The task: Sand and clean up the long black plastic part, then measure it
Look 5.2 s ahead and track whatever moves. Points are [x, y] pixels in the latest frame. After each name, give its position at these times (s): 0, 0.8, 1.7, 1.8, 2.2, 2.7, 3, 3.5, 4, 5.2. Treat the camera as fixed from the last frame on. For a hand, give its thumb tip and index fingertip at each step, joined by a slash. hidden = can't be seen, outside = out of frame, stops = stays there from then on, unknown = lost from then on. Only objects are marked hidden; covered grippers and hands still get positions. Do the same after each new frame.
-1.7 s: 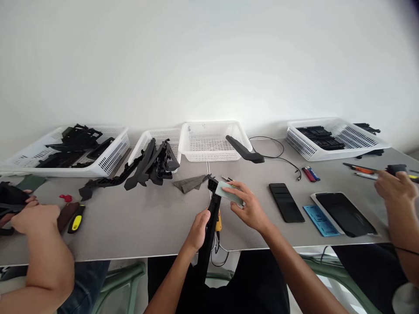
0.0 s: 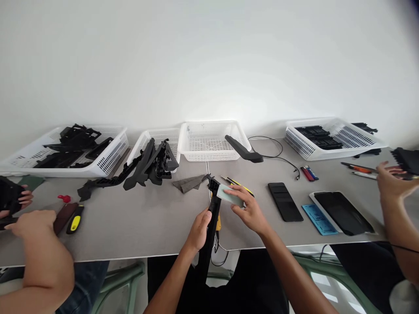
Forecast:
pale green and white sanding block: [229, 195] [222, 194] [224, 187] [221, 192] [232, 179] [213, 191] [213, 195] [215, 191] [214, 196] [218, 213]
left hand: [210, 209]/[220, 216] [212, 211]/[220, 220] [210, 211]/[220, 220] [211, 211]/[220, 220] [211, 211]/[220, 221] [210, 209]/[220, 216] [211, 210]/[220, 219] [211, 210]/[221, 219] [210, 210]/[221, 216] [202, 207]/[212, 211]
right hand: [233, 206]/[222, 193] [227, 200]/[217, 189] [224, 186]/[220, 184] [224, 185]/[220, 183] [235, 178]/[231, 176] [228, 199]/[212, 188] [228, 195]/[214, 183] [231, 193]/[220, 181] [231, 195]/[218, 184] [231, 216]/[215, 204]

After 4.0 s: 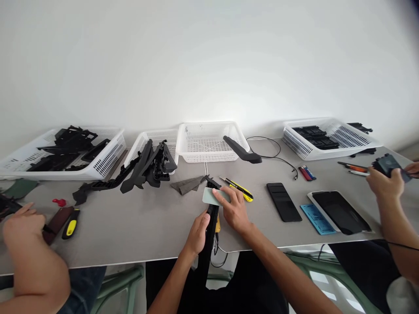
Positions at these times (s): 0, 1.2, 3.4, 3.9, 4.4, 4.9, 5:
long black plastic part: [209, 234] [208, 236] hidden [215, 228] [213, 226] [206, 242] [198, 246]
pale green and white sanding block: [213, 197] [217, 214] [243, 232] [239, 210] [241, 216] [246, 214] [246, 214]
left hand: [209, 211]/[220, 218] [201, 209]/[212, 212] unknown
right hand: [230, 196]/[217, 185] [230, 218]/[214, 206] [244, 240]/[242, 223] [238, 216]/[237, 206] [236, 218]/[236, 207] [229, 224]/[226, 217] [210, 228]/[214, 210]

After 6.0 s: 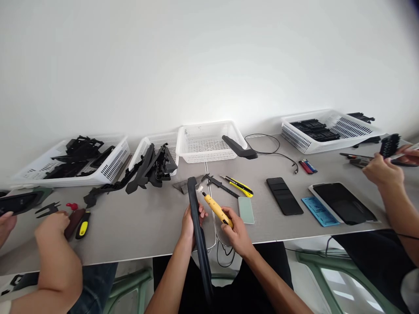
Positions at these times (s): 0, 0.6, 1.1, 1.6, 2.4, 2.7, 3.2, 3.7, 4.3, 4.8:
long black plastic part: [200, 237] [204, 240] [204, 242] [222, 242] [216, 207] [207, 208] [214, 204] [208, 203] stops
yellow corded rotary tool: [218, 210] [219, 206] [224, 215] [227, 207] [239, 188] [236, 196] [243, 194] [259, 191] [231, 218] [231, 217]
left hand: [197, 200]/[198, 205] [201, 204]/[199, 197] [194, 203]/[189, 199] [193, 204]/[186, 197] [188, 201]/[195, 202] [182, 202]/[187, 203] [192, 198]/[208, 198] [195, 203]/[206, 199] [203, 208]/[211, 197] [202, 207]/[210, 199]
right hand: [223, 224]/[217, 211] [222, 215]/[217, 208] [229, 222]/[219, 214] [230, 215]/[222, 212] [239, 198]/[236, 198] [237, 204]/[232, 204] [244, 198]/[241, 197] [261, 195]/[257, 195] [239, 228]/[231, 215] [239, 228]/[231, 213]

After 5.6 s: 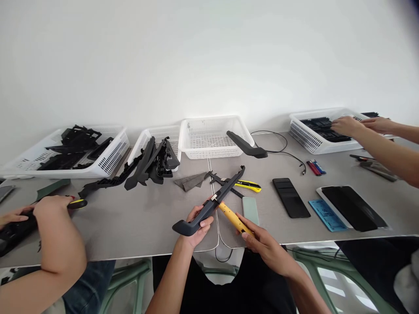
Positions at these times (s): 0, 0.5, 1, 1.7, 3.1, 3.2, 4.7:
yellow corded rotary tool: [234, 220] [236, 218] [237, 216] [237, 216] [248, 226] [244, 230] [226, 232]
right hand: [242, 231]/[235, 214] [243, 228]/[236, 210] [243, 227]/[237, 210] [243, 227]/[237, 209] [249, 236]/[241, 225] [245, 235]/[237, 229] [227, 237]/[223, 235]

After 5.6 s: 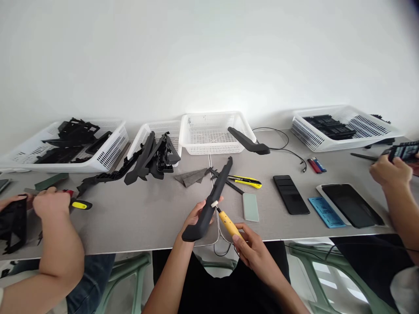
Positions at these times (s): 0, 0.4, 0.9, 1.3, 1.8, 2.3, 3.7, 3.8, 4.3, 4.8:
long black plastic part: [213, 201] [214, 200] [218, 203] [219, 204] [219, 203] [220, 202] [220, 206] stops
yellow corded rotary tool: [230, 228] [234, 228] [238, 227] [238, 218] [240, 221] [239, 199] [239, 206] [239, 212] [237, 240] [238, 191]
left hand: [208, 199]/[217, 198] [210, 200]/[219, 199] [214, 203]/[219, 199] [217, 206]/[221, 201] [217, 205]/[221, 200] [217, 207]/[221, 201] [219, 208]/[224, 203] [219, 208]/[224, 203] [218, 207]/[221, 201] [219, 210]/[223, 206]
right hand: [233, 232]/[229, 233] [232, 230]/[231, 232] [235, 229]/[238, 233] [235, 217]/[239, 222] [237, 221]/[240, 226] [235, 198]/[239, 201] [235, 204]/[239, 208] [234, 211]/[239, 215] [233, 243]/[237, 247] [235, 188]/[237, 193]

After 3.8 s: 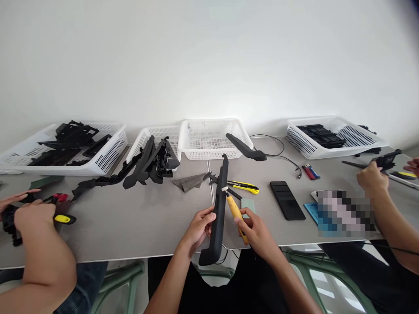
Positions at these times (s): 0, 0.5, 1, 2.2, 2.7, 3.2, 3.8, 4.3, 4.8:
long black plastic part: [219, 211] [218, 208] [219, 212] [211, 204] [210, 205] [212, 206] [216, 208] [220, 219] [215, 224]
yellow corded rotary tool: [238, 217] [236, 246] [237, 196] [226, 261] [227, 244] [225, 210] stops
grey cloth: [189, 182] [189, 182] [189, 182] [189, 182] [189, 182] [189, 182] [189, 182] [190, 182] [195, 200]
left hand: [217, 214]/[222, 209] [216, 213]/[219, 206] [218, 215]/[221, 211] [208, 205]/[212, 205] [207, 203]/[210, 207] unknown
right hand: [233, 216]/[237, 220] [232, 249]/[235, 253] [233, 193]/[235, 199] [226, 270]/[219, 264] [233, 253]/[222, 237] [224, 218]/[224, 205] [221, 232]/[220, 217] [226, 247]/[216, 233] [230, 231]/[212, 238]

